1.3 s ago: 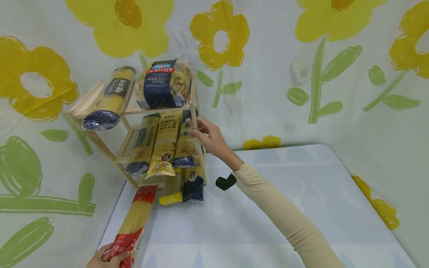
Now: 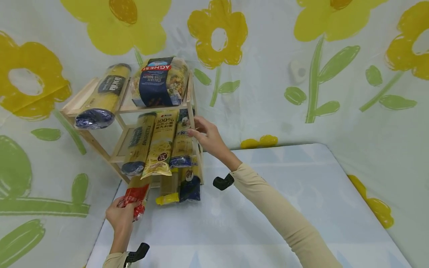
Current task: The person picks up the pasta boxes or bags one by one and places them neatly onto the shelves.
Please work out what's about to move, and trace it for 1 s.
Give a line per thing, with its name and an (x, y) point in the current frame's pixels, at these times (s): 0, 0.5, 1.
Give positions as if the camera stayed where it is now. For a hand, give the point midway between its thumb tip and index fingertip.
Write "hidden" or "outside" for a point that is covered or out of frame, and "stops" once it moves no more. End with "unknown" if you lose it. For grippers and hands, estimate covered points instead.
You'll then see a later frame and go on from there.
left hand: (130, 199) (137, 189) unknown

